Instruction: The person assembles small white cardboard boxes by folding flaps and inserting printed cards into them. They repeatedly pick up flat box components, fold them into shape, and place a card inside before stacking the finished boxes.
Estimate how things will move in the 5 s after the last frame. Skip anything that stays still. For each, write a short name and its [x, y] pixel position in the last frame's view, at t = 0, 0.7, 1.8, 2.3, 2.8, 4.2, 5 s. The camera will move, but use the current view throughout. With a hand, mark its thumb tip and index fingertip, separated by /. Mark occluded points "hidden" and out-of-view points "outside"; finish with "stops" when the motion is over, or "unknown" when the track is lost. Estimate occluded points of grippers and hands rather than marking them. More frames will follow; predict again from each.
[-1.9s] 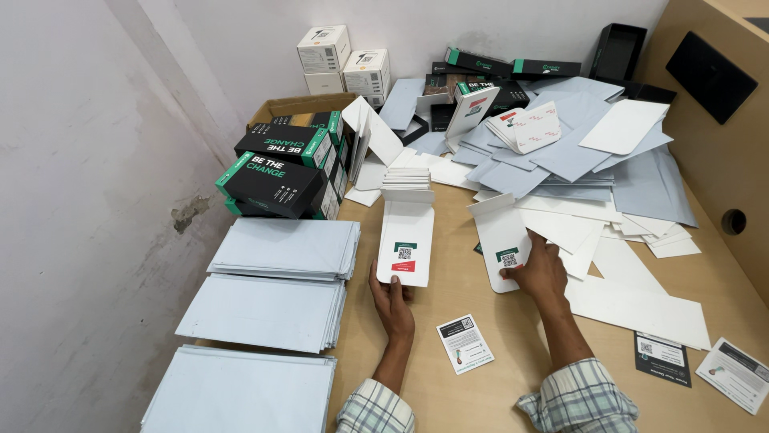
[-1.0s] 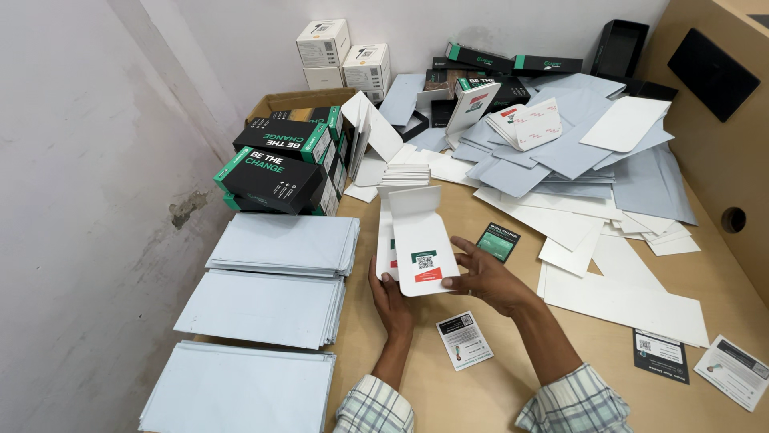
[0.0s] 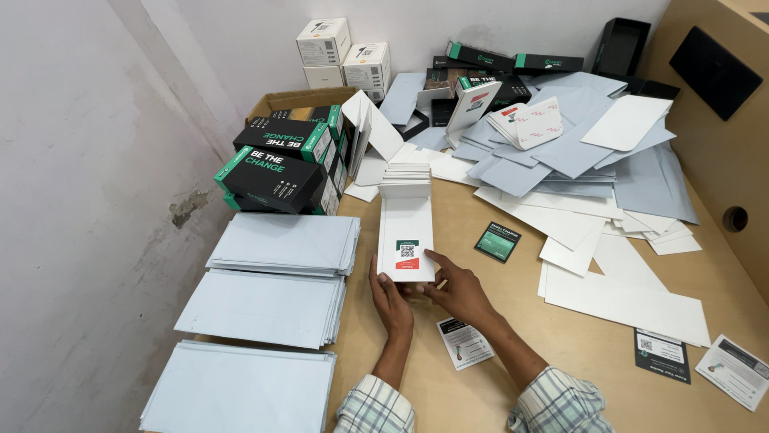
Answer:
flat white card strip: [538, 218] [540, 219] [511, 217] [493, 213] [470, 209] [444, 243] [736, 255]
flat white card strip: [573, 250] [553, 249] [524, 260] [496, 239] [474, 247] [460, 203] [460, 220]
white instruction card: [465, 343] [465, 343] [465, 343] [465, 343] [465, 343] [465, 343] [502, 352]
left hand: [381, 273]/[379, 256] [397, 273]/[376, 258] [393, 273]/[379, 257] [394, 273]/[380, 257] [392, 272]/[379, 257] [384, 277]/[372, 264] [502, 314]/[503, 303]
right hand: [419, 289]/[428, 253] [523, 267]/[560, 240] [513, 294]/[545, 242] [511, 245]/[519, 231] [508, 239]/[491, 238] [463, 269]/[463, 240] [768, 321]/[766, 298]

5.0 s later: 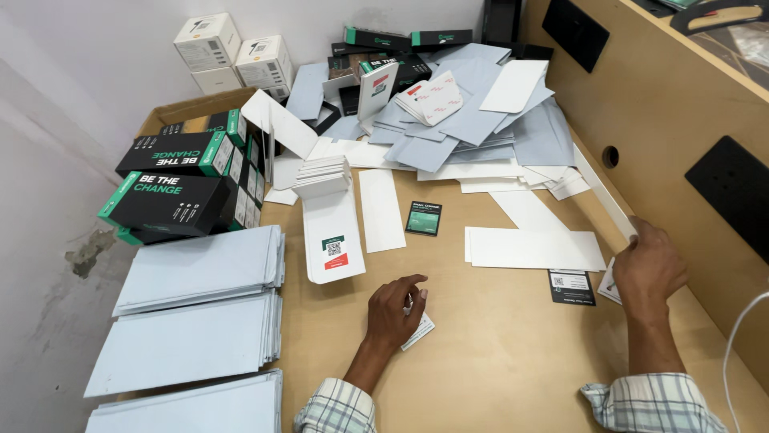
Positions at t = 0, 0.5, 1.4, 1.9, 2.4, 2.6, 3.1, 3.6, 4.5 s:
flat white card strip: [603, 192] [565, 229] [638, 241] [644, 235] [660, 239] [660, 239] hidden hidden hidden
flat white card strip: [536, 249] [536, 249] [451, 257] [457, 242] [558, 225] [561, 222] [641, 213] [635, 214] hidden
flat white card strip: hidden hidden hidden hidden [522, 159] [569, 216] [517, 240] [516, 239] [618, 209]
white instruction card: [418, 331] [445, 300] [445, 300] [445, 300] hidden hidden hidden hidden hidden
white instruction card: [609, 283] [575, 298] [564, 294] stops
left hand: [423, 291]/[423, 280] [502, 293]/[495, 258] [483, 304]/[475, 244] [488, 267]/[480, 234] [530, 204]/[504, 187] [533, 232]/[511, 219] [501, 224]/[484, 217] [500, 222]/[485, 215] [520, 247]/[514, 219]
right hand: [637, 243]/[632, 224] [595, 266]/[590, 243] [626, 283]/[628, 254] [626, 253]/[636, 235] [562, 258]/[552, 253] [580, 254]/[571, 250] [654, 269]/[653, 251] [637, 273]/[632, 249] [616, 248]/[614, 228]

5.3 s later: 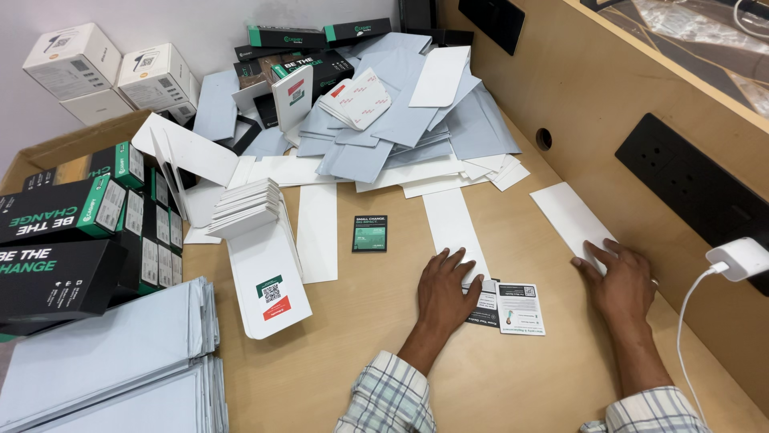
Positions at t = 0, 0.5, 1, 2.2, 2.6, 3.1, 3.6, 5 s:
flat white card strip: [578, 226] [590, 243] [590, 243] hidden hidden hidden hidden hidden
flat white card strip: [453, 229] [474, 240] [494, 252] [576, 234] [596, 237] stops
small green and black card: [370, 233] [370, 233] [370, 233] [370, 233] [370, 233] [370, 233] [370, 233] [361, 247]
white instruction card: [520, 308] [520, 308] [561, 338] [554, 322] [527, 272] [531, 250] stops
black QR card: [484, 306] [522, 324] [517, 277] stops
bunch of white card strips: [451, 176] [451, 176] [451, 176] [451, 176] [451, 176] [444, 183] [449, 174] [462, 215]
left hand: [479, 278]/[471, 265] [492, 292]/[495, 282] [480, 293]/[476, 260] [453, 271]/[447, 254] [445, 254]/[412, 233] [415, 192]/[380, 182] [409, 171]/[402, 170] [402, 203]/[399, 202]
right hand: [574, 263]/[588, 246] [503, 274]/[515, 252] [504, 280]/[518, 249] [544, 254]/[556, 236] [481, 180]/[503, 167] [477, 168]/[511, 159] [474, 154]/[503, 153] [497, 225]/[525, 206]

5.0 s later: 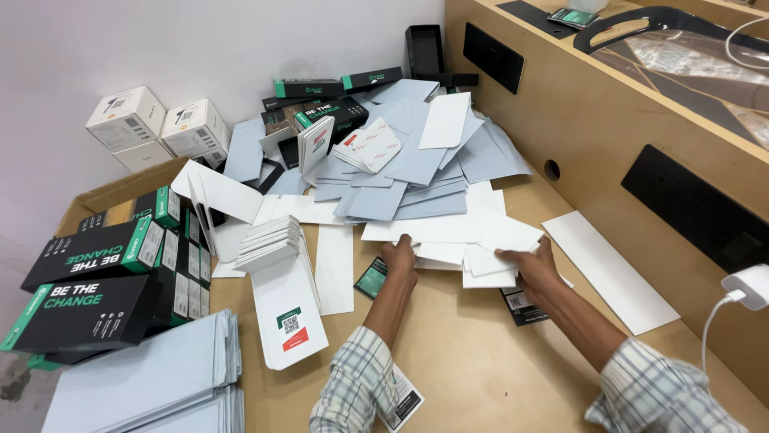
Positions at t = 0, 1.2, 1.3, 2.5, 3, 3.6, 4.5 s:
bunch of white card strips: [466, 247] [479, 295] [478, 291] [448, 312] stops
bunch of pale blue envelopes: [427, 201] [431, 221] [432, 216] [403, 199] stops
flat white card strip: hidden [478, 288] [478, 285] [473, 295] [575, 245] [582, 256] [595, 268]
left hand: [408, 236]/[406, 235] [453, 271]/[441, 248] [454, 257]/[440, 232] [434, 264]/[415, 248] [461, 294]/[436, 264] [457, 291]/[447, 275] [465, 282]/[457, 259]
right hand: [498, 256]/[525, 237] [482, 333]/[504, 282] [484, 333]/[503, 283] [499, 306]/[506, 293] [606, 292]/[594, 265] [590, 296]/[585, 274] [500, 306]/[518, 274]

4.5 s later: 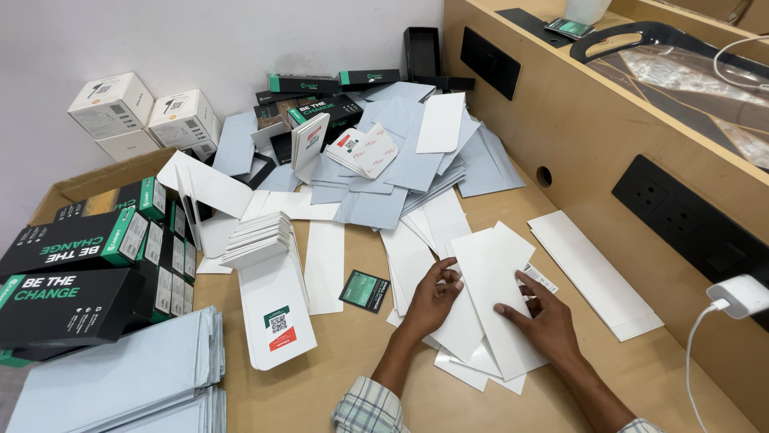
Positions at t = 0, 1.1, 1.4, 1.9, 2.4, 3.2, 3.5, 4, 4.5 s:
bunch of white card strips: [463, 319] [463, 319] [463, 319] [463, 319] [463, 319] [463, 319] [463, 319] [463, 319] [448, 311]
flat white card strip: [499, 302] [577, 255] [580, 260] [589, 274] [589, 274] hidden hidden hidden hidden
flat white card strip: [463, 321] [460, 277] [457, 275] [475, 279] [521, 260] [575, 259] [574, 257] [588, 275] [588, 275]
left hand: [464, 283]/[456, 260] [449, 282]/[450, 257] [444, 278]/[447, 259] [462, 291]/[455, 263] [478, 294]/[466, 260] [442, 281]/[435, 256] [450, 286]/[445, 262] [443, 286]/[406, 261] [439, 289]/[385, 258]
right hand: [499, 309]/[517, 277] [592, 290]/[582, 267] [575, 287]/[572, 267] [541, 283]/[548, 270] [540, 285]/[541, 261] [577, 291]/[575, 269] [570, 290]/[575, 269] [537, 291]/[553, 280] [486, 315]/[509, 287]

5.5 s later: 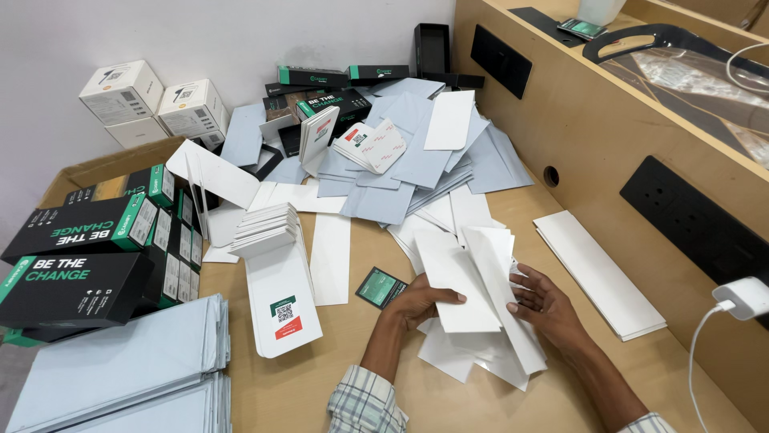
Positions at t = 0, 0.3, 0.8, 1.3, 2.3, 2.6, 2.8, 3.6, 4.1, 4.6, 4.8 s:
bunch of white card strips: [478, 295] [477, 313] [480, 313] [463, 319] [462, 311] [464, 314] [467, 315] [461, 307] [467, 312] [462, 314] [461, 315]
flat white card strip: hidden [488, 320] [496, 316] [506, 301] [576, 255] [575, 257] [578, 257] [569, 266] [569, 266] [569, 266] hidden
flat white card strip: hidden hidden hidden [477, 328] [475, 328] [483, 330] [489, 329] [514, 320] [606, 259] [593, 233] [577, 254]
left hand: [461, 299]/[461, 279] [468, 286]/[485, 290] [458, 285]/[480, 288] [443, 276]/[475, 274] [431, 266]/[474, 265] [434, 266]/[481, 264] [438, 265]/[483, 264] [458, 276]/[478, 279] [434, 265]/[473, 265] [426, 266]/[472, 260] [427, 267]/[473, 261]
right hand: [508, 307]/[518, 268] [484, 321]/[495, 278] [492, 318]/[505, 290] [524, 299]/[524, 278] [581, 288]/[579, 271] [579, 285]/[580, 270] [576, 285]/[580, 272] [518, 304]/[520, 307] [622, 267]/[629, 261] [618, 273]/[622, 263] [603, 271]/[606, 268]

